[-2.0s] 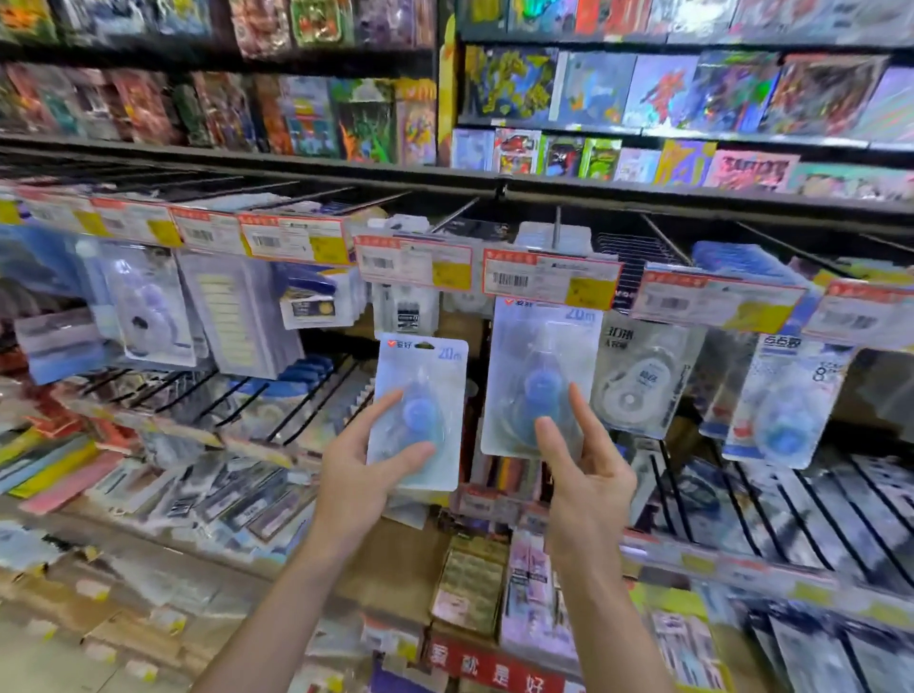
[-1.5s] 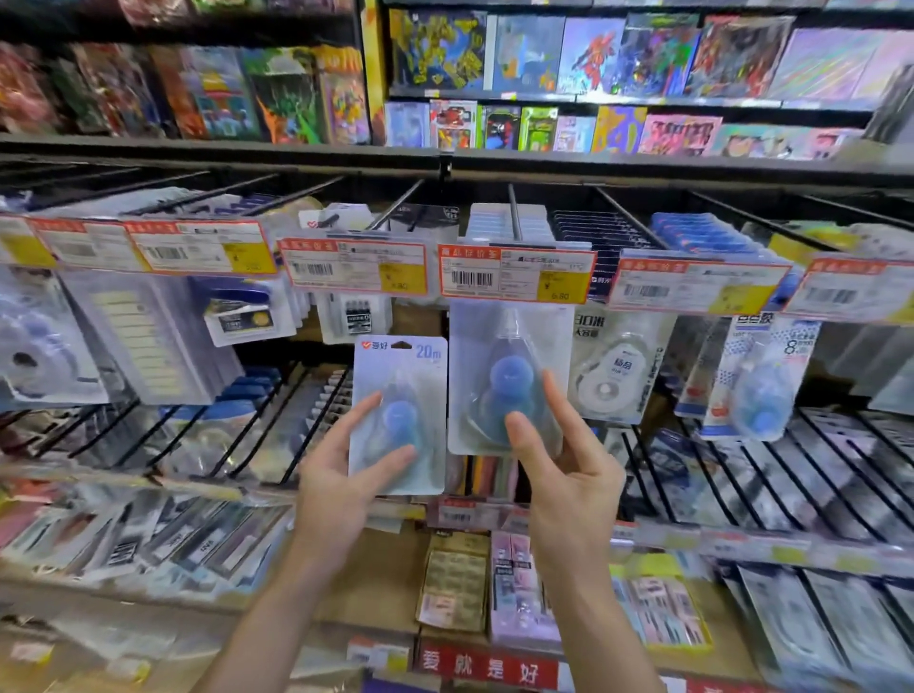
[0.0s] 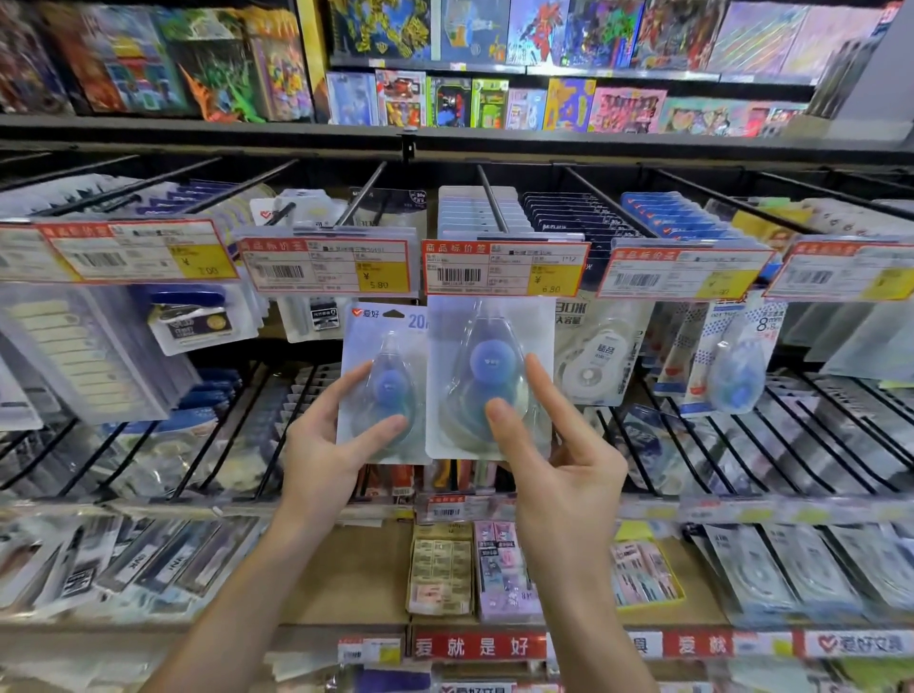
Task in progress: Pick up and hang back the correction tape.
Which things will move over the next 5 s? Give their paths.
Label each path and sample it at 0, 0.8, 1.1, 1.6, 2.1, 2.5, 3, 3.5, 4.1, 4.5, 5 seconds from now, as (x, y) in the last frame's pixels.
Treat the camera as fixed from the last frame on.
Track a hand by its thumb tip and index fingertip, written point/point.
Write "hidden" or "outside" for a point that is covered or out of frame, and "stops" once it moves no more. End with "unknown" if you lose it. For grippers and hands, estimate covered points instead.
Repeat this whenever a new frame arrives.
blue correction tape pack: (490, 374) (491, 357) (481, 337) (485, 327) (477, 328) (472, 324) (471, 324) (489, 319) hidden hidden hidden
blue correction tape pack: (386, 384) (382, 386) (367, 390) (359, 387) (357, 386) (356, 389) (364, 397) (391, 412) (481, 381) (477, 375) (487, 353)
left hand: (411, 419)/(379, 361) (401, 421)/(376, 364) (389, 422)/(360, 367) (384, 416)/(351, 361) (375, 413)/(348, 357) (373, 415)/(347, 356) (379, 430)/(353, 369) (398, 473)/(373, 397) (470, 432)/(454, 356) (468, 423)/(450, 344) (479, 396)/(458, 316)
right hand: (496, 407)/(530, 355) (492, 386)/(520, 352) (483, 366)/(509, 350) (484, 370)/(507, 343) (475, 370)/(498, 340) (477, 356)/(502, 329) (478, 351)/(503, 325) (460, 416)/(469, 395) (491, 458)/(509, 465) (491, 463)/(505, 472) (494, 465)/(506, 473)

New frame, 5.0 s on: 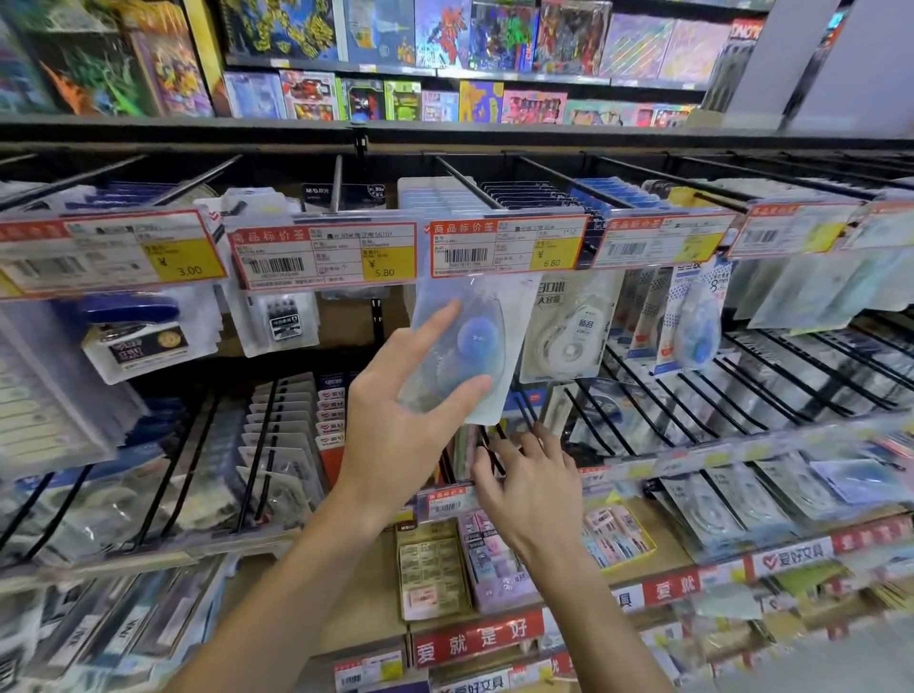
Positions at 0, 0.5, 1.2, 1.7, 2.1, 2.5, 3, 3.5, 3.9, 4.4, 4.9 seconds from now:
blue correction tape pack: (473, 340) (488, 341) (473, 333) (463, 306) (463, 307) (448, 310) (448, 310) hidden hidden hidden hidden
left hand: (486, 379)/(458, 301) (507, 378)/(465, 303) (463, 382)/(439, 346) (460, 348)/(431, 319) (453, 359)/(430, 324) (516, 481)/(501, 416) (859, 588)/(828, 525) outside outside outside outside/(907, 467)
right hand: (486, 452)/(494, 459) (486, 451)/(493, 455) (488, 451)/(493, 463) (490, 447)/(496, 464) (474, 440)/(494, 454) (544, 474)/(556, 456) (898, 628)/(876, 584) outside outside outside outside/(893, 455)

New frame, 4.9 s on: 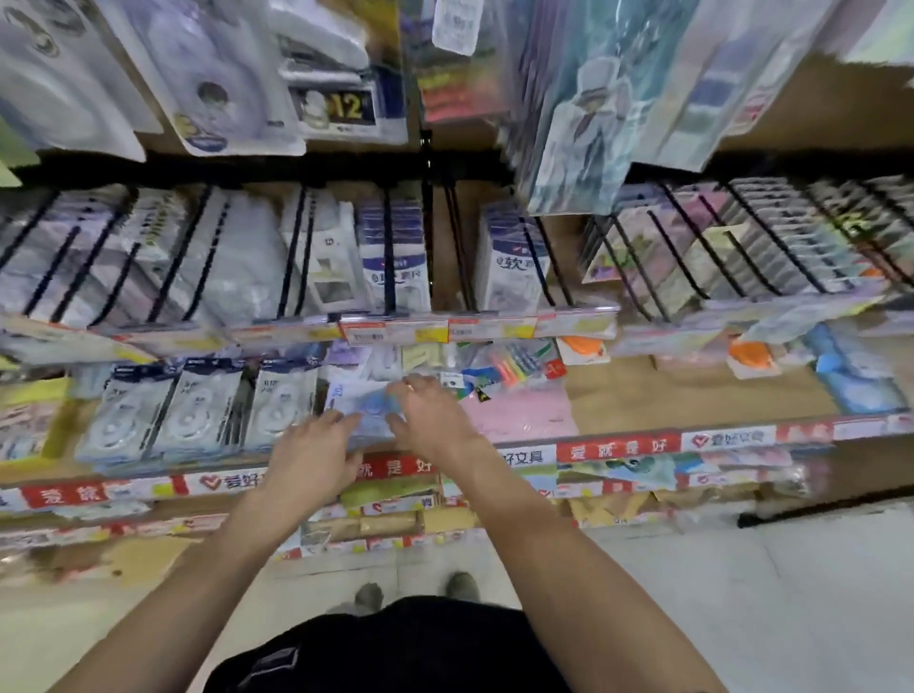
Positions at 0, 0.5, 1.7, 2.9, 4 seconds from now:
blue correction tape pack: (366, 406) (373, 410) (471, 398) (473, 406) (362, 440)
blue correction tape pack: hidden hidden (377, 406) (375, 405) (303, 475)
left hand: (362, 446)/(361, 406) (331, 490)/(317, 464) (398, 409)/(333, 416) (407, 406)/(356, 404) (340, 498)/(298, 467)
right hand: (392, 413)/(394, 386) (389, 412)/(376, 385) (474, 406)/(479, 374) (478, 418)/(484, 385) (359, 463)/(363, 424)

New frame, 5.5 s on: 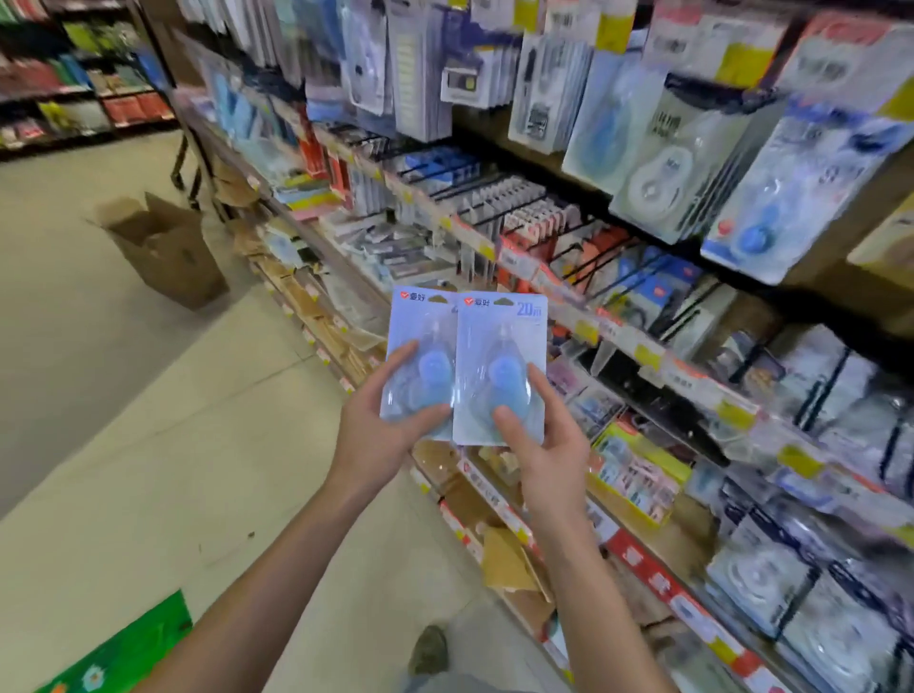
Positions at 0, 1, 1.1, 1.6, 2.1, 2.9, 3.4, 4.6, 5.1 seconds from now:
blue correction tape pack: (500, 369) (506, 141) (500, 130) (485, 99) (509, 68) (523, 81) (555, 90) (579, 68) hidden
blue correction tape pack: (421, 357) (488, 178) (490, 170) (496, 153) (485, 151) (486, 160) (481, 163) (532, 161) (577, 139)
left hand: (447, 409)/(419, 345) (489, 201)/(479, 144) (489, 193)/(478, 134) (477, 169)/(476, 113) (468, 172)/(461, 111) (464, 175)/(469, 121) (457, 175)/(468, 124) (495, 182)/(510, 119) (539, 153)/(554, 80)
right hand: (500, 407)/(526, 367) (512, 212)/(547, 183) (510, 202)/(547, 174) (510, 176)/(540, 140) (532, 135)/(573, 103) (546, 143)/(587, 116) (573, 144)/(596, 138) (550, 223)/(572, 238) (539, 250)/(571, 274)

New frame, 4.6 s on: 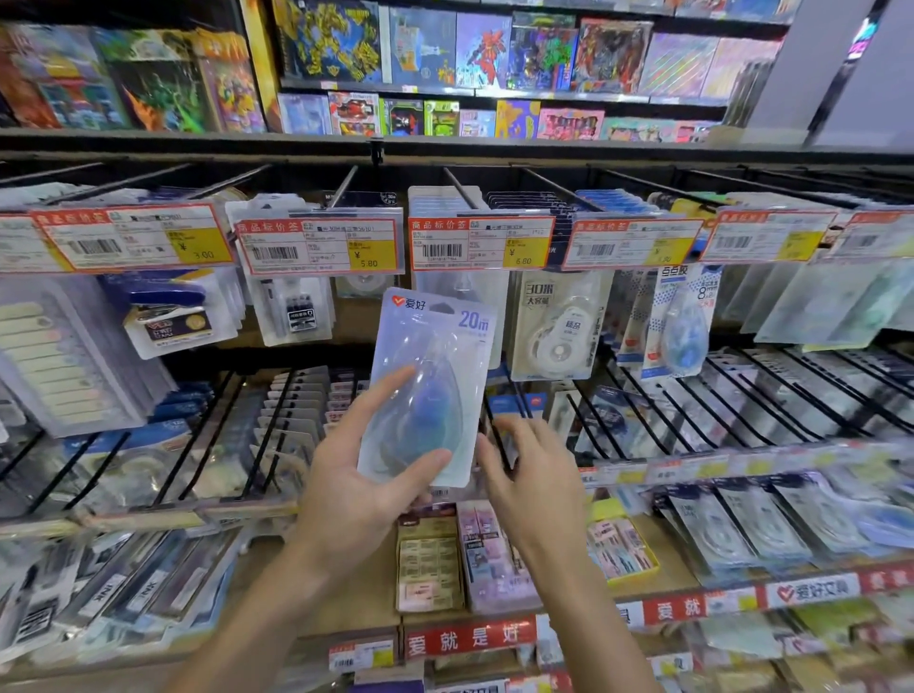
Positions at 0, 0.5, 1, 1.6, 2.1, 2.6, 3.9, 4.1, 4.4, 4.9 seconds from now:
blue correction tape pack: (427, 389) (460, 341) (474, 335) (475, 341) (469, 333) (469, 323) (446, 326) (446, 326) (446, 326) hidden
left hand: (450, 457)/(429, 379) (480, 391)/(453, 311) (498, 372)/(452, 290) (498, 384)/(452, 307) (465, 375)/(437, 339) (468, 356)/(440, 326) (506, 503)/(483, 439) (617, 544)/(601, 478) (853, 605)/(829, 544) outside
right hand: (479, 433)/(491, 426) (474, 464)/(497, 453) (477, 464)/(497, 455) (476, 461)/(496, 453) (475, 462)/(497, 452) (476, 460)/(500, 452) (528, 495)/(540, 454) (637, 531)/(634, 483) (863, 625)/(851, 576) outside

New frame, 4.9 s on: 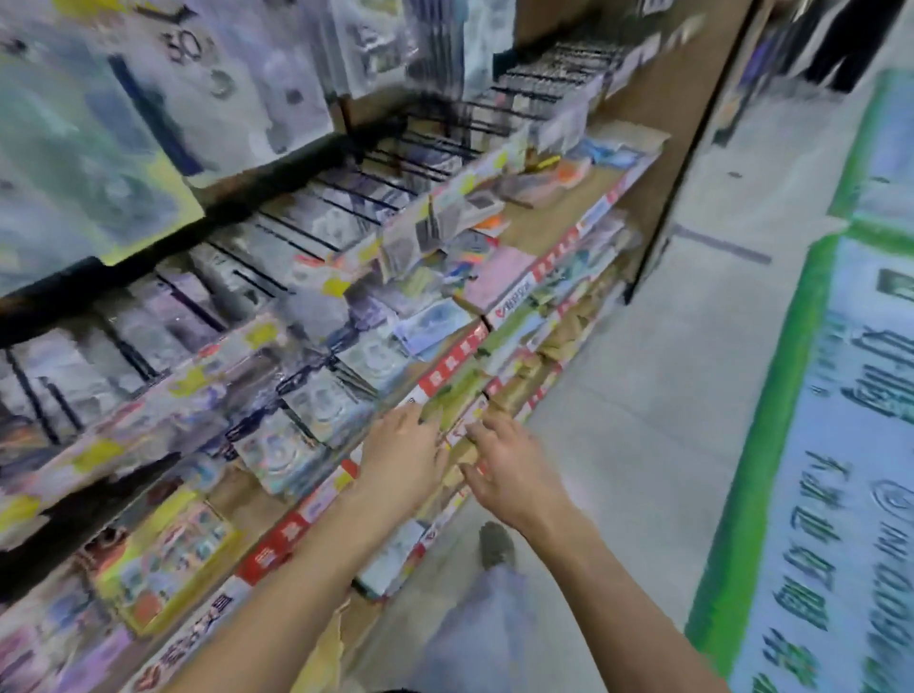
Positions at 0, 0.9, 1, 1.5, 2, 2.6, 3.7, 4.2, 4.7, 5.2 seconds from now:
blue correction tape pack: (433, 326) (433, 326) (433, 326) (430, 328) (436, 325) (481, 272) (484, 263) (474, 286) (464, 298) (426, 349)
blue correction tape pack: hidden hidden hidden hidden (431, 335) (438, 318) (437, 327) (454, 316) (453, 326) (415, 379)
left hand: (441, 444)/(435, 418) (459, 327)/(449, 316) (454, 329)/(446, 319) (466, 333)/(436, 329) (488, 346)/(454, 349) (452, 300)/(428, 335) (459, 303)/(427, 332) (480, 294)/(442, 321) (479, 316)/(437, 323) (446, 359)/(401, 371)
right hand: (464, 465)/(473, 439) (479, 327)/(469, 315) (469, 324)/(462, 317) (451, 311)/(430, 307) (457, 321)/(427, 307) (492, 266)/(474, 255) (487, 256)/(473, 245) (486, 278)/(472, 270) (477, 286)/(460, 280) (451, 339)/(429, 327)

